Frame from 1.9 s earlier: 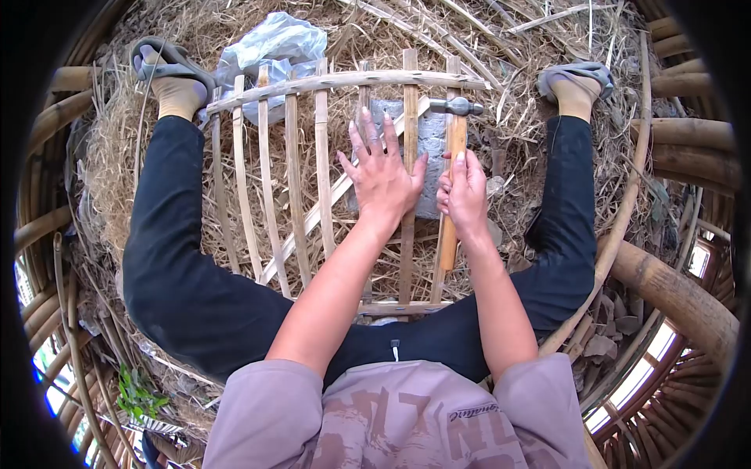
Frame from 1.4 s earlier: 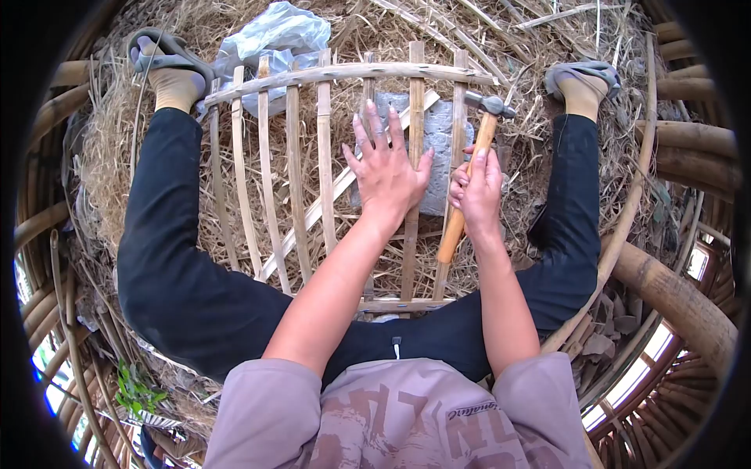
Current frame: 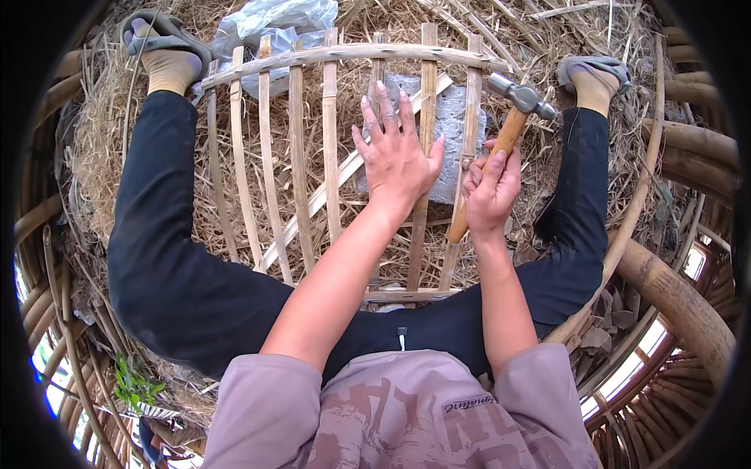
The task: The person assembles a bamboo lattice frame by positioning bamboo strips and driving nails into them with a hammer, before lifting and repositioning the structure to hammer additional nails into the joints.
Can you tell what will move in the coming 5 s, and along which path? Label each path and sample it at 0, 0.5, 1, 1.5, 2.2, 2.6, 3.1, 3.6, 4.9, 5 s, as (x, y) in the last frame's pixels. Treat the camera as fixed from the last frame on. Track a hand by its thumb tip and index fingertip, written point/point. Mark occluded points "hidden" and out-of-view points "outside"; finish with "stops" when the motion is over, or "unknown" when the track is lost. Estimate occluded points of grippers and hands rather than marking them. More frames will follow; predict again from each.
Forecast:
wooden-handled ball-peen hammer: (496, 152) (472, 139) (467, 144) (489, 147) (477, 162) (478, 161) (475, 156) (482, 146) (478, 154) (478, 153)
right hand: (494, 149)/(480, 146) (468, 144)/(469, 140) (465, 146)/(468, 142) (472, 146)/(473, 139) (468, 160)/(472, 145) (467, 159)/(471, 141) (467, 156)/(470, 137) (466, 150)/(472, 132) (472, 157)/(475, 144) (469, 155)/(473, 142)

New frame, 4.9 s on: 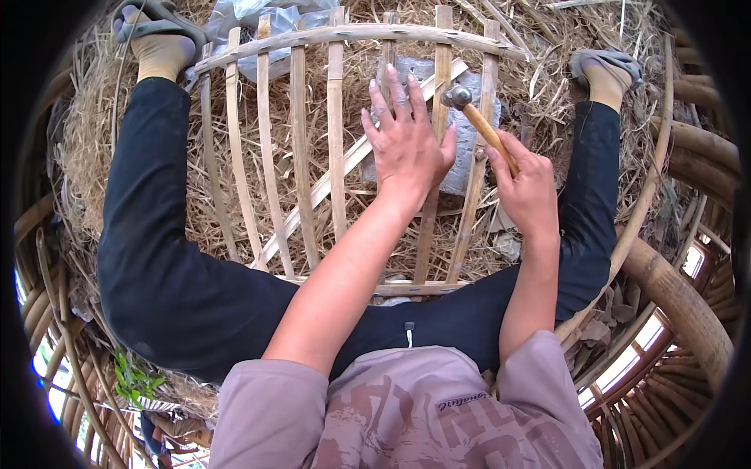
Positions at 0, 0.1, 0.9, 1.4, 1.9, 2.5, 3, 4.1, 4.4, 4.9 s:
wooden-handled ball-peen hammer: (496, 145) (497, 144) (498, 133) (507, 138) (493, 133) (507, 138) (523, 159) (522, 165) (522, 156) (516, 147)
left hand: (451, 127)/(408, 77) (451, 127)/(407, 77) (453, 128)/(409, 77) (453, 127)/(409, 78) (452, 128)/(408, 79) (455, 128)/(403, 78) (427, 292)/(410, 241) (407, 333)/(403, 308) outside outside
right hand: (491, 148)/(492, 135) (487, 147)/(490, 133) (488, 140)/(492, 125) (485, 142)/(491, 123) (483, 141)/(489, 123) (496, 145)/(494, 135) (521, 160)/(508, 157) (520, 152)/(514, 158) (516, 141)/(514, 148) (503, 137)/(519, 137)

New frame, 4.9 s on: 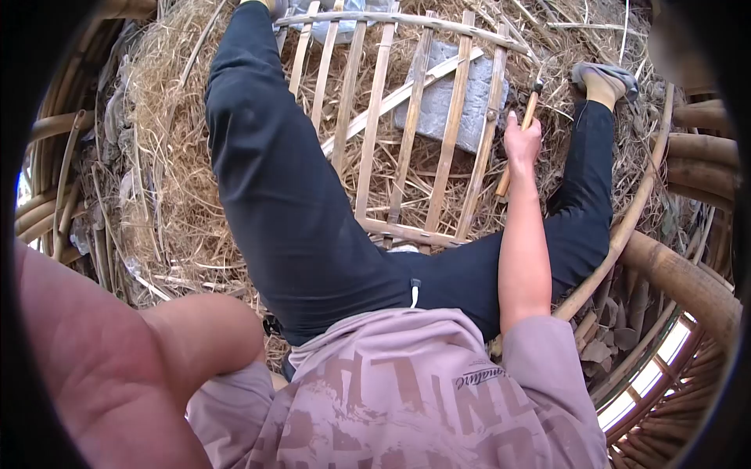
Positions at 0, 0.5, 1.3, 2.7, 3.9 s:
wooden-handled ball-peen hammer: (522, 129) (505, 133) stops
left hand: (77, 302)/(42, 268) (75, 305)/(52, 275) (110, 272)/(95, 247) (190, 337)/(184, 337) (201, 356)/(196, 360)
right hand: (510, 112)/(524, 118) (519, 76)/(531, 40) (562, 63)/(572, 63) (587, 64)/(591, 67) (585, 66)/(588, 68)

